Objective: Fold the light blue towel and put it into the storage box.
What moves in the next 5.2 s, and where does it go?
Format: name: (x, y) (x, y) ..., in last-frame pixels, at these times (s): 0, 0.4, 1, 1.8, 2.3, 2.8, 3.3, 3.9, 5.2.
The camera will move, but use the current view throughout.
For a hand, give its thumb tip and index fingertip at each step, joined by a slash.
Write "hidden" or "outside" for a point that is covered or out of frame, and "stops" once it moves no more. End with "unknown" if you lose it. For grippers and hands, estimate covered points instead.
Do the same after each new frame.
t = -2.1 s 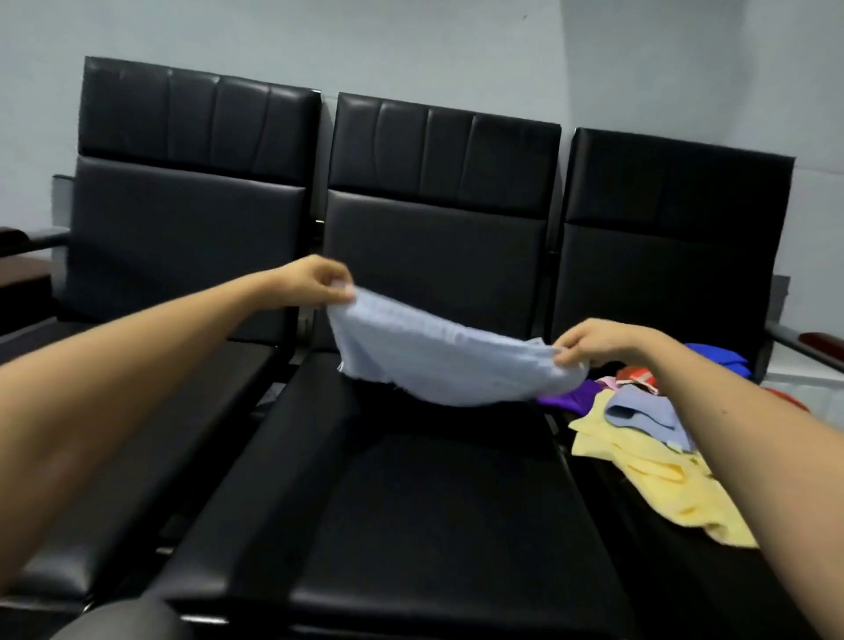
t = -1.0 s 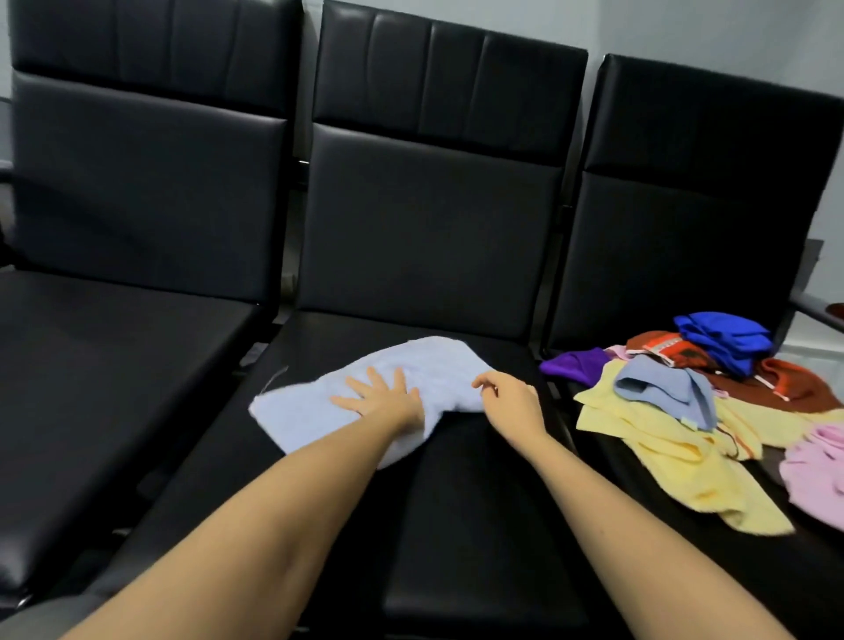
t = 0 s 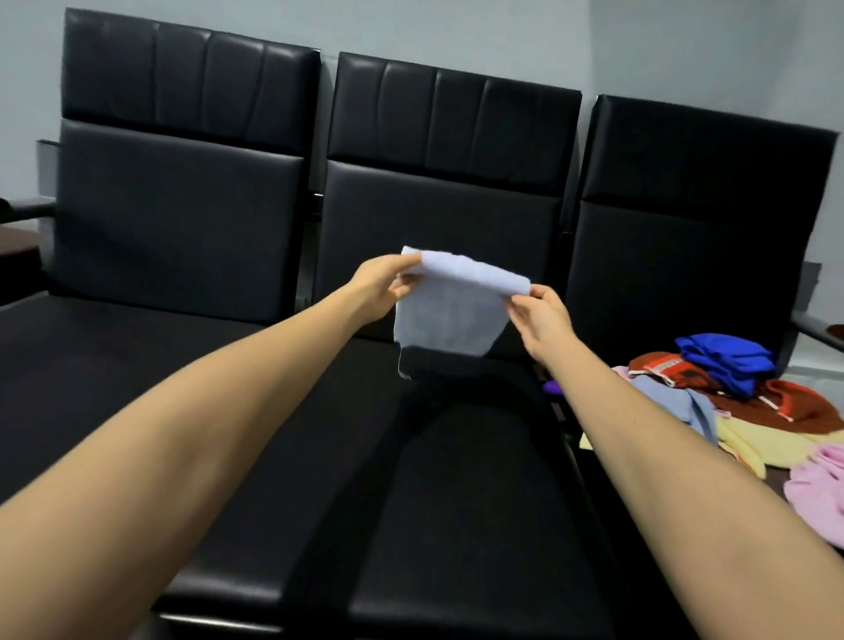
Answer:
light blue towel: (455, 297) (439, 421) (456, 440) (780, 608) outside outside hidden hidden hidden
light blue towel: (678, 405) (678, 405) (678, 405) (678, 405) (678, 405) (678, 405) (678, 405) (682, 416) (728, 428)
left hand: (424, 263)/(423, 262) (392, 439)/(382, 442) (441, 413)/(424, 411) (745, 537)/(747, 543) outside outside (735, 497)/(752, 508) (681, 396)/(677, 357) (737, 391)/(738, 393)
right hand: (514, 306)/(518, 294) (508, 466)/(505, 468) (504, 438)/(505, 441) (796, 551)/(778, 538) outside outside (781, 524)/(785, 541) (690, 444)/(699, 414) (752, 394)/(748, 390)

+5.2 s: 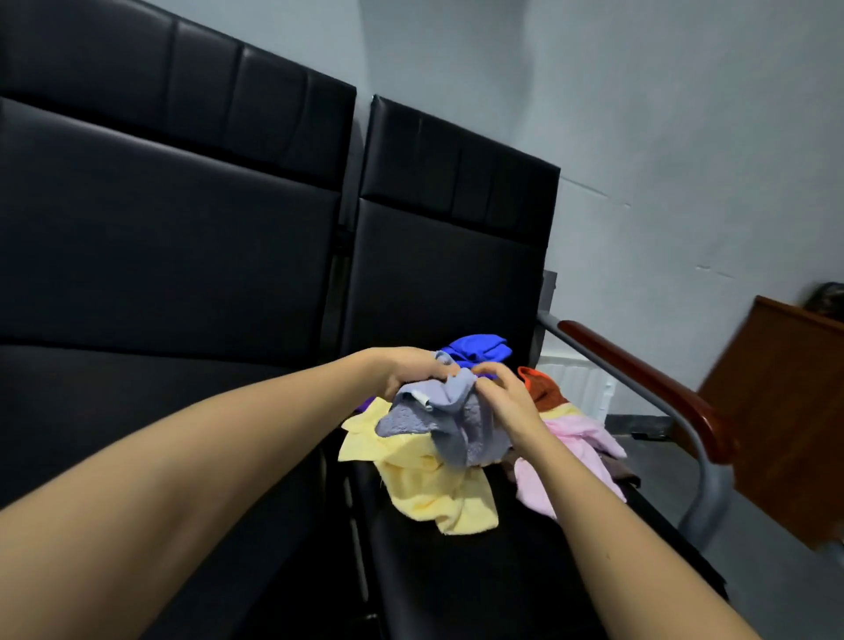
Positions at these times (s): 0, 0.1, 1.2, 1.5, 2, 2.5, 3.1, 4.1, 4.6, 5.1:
light blue towel: (446, 416) (437, 419) (83, 427) (106, 422) (118, 338) (51, 501) (115, 466) outside (8, 441) (58, 395)
left hand: (456, 378)/(450, 380) (449, 373)/(448, 374) outside (20, 291)/(13, 302) outside outside (99, 450)/(107, 426) (2, 475)/(22, 469) outside outside
right hand: (468, 381)/(465, 377) (447, 386)/(438, 361) (231, 377)/(212, 393) (235, 333)/(211, 320) (262, 339)/(234, 336) (229, 447)/(200, 453) (179, 437)/(198, 409) (48, 474)/(12, 439) (203, 378)/(182, 370) (236, 312)/(222, 332)

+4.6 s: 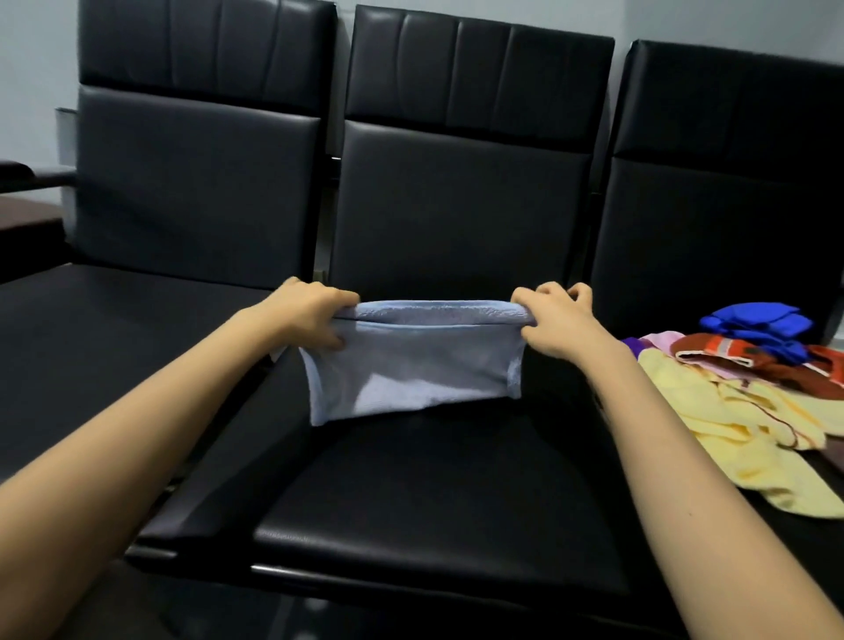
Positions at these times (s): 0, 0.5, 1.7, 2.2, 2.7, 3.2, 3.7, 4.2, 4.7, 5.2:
light blue towel: (415, 359) (443, 329) (455, 402) (447, 396) (438, 414) (439, 431) (437, 421) (440, 429) (431, 442) (452, 381)
left hand: (342, 335)/(340, 314) (342, 287)/(341, 287) (347, 394)/(348, 395) (322, 352)/(324, 355) (320, 395)/(320, 402) (352, 370)/(340, 383) (367, 364)/(356, 345) (442, 396)/(429, 388) (410, 374)/(404, 367) (412, 387)/(401, 380)
right hand: (532, 324)/(514, 316) (561, 266)/(548, 284) (567, 443)/(560, 440) unknown

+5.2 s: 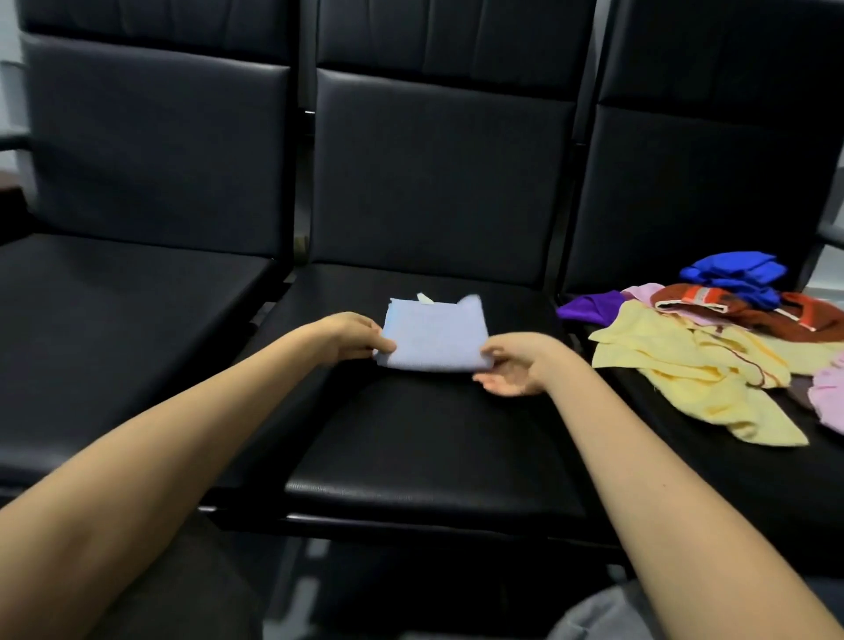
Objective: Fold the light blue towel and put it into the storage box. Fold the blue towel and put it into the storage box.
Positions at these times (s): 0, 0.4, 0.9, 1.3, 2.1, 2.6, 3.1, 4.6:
light blue towel: (435, 335) (438, 338) (433, 324) (447, 333) (644, 394) outside outside hidden
brown towel with orange trim: (745, 311) (745, 311) (745, 311) (745, 311) (745, 311) (745, 311) (745, 311) (765, 310)
left hand: (397, 344)/(386, 337) (402, 322)/(380, 334) (401, 310)/(380, 307) (416, 318)/(409, 313) (587, 336)/(581, 335) outside outside (712, 317)/(705, 295)
right hand: (480, 360)/(484, 360) (479, 334)/(486, 347) (462, 321)/(470, 326) (477, 315)/(477, 327) (683, 372)/(681, 371) outside outside (754, 346)/(749, 319)

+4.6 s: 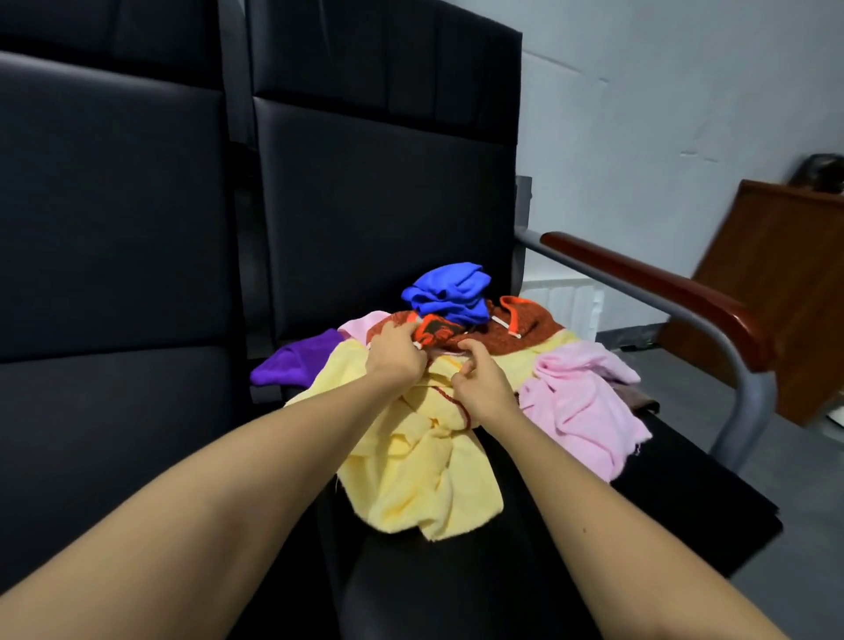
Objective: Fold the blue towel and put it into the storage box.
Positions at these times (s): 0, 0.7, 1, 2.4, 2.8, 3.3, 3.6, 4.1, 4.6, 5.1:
royal blue towel: (448, 293) (463, 309) (491, 350) outside outside outside outside outside outside outside
brown towel with orange trim: (468, 331) (456, 349) (456, 395) (298, 445) stops
left hand: (425, 347)/(419, 321) (444, 349)/(457, 336) (454, 393)/(450, 405) outside outside outside outside unknown
right hand: (460, 378)/(455, 346) (479, 349)/(470, 358) (488, 436)/(480, 436) outside outside (44, 205)/(35, 205) (9, 96)/(51, 102) (80, 533)/(32, 527) (68, 433)/(59, 391) outside

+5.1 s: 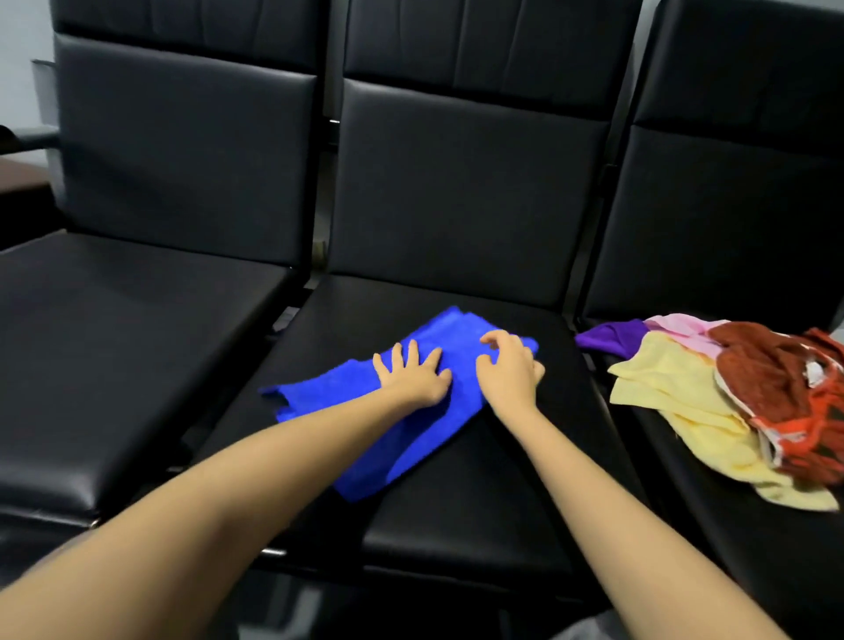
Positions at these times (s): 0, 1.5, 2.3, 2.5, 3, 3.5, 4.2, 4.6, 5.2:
royal blue towel: (402, 396) (468, 274) (437, 381) (437, 380) (440, 365) (443, 379) (558, 418) (819, 589) outside
left hand: (448, 375)/(440, 358) (423, 245)/(438, 235) (385, 366)/(371, 377) (392, 357)/(373, 367) (402, 335)/(399, 333) (414, 368)/(397, 367) (548, 385)/(560, 392) (787, 542)/(785, 523) outside
right hand: (489, 362)/(485, 344) (534, 269)/(534, 257) (487, 370)/(494, 388) (481, 364)/(496, 373) (486, 336)/(486, 335) (468, 374)/(482, 374) (592, 399)/(592, 386) outside outside

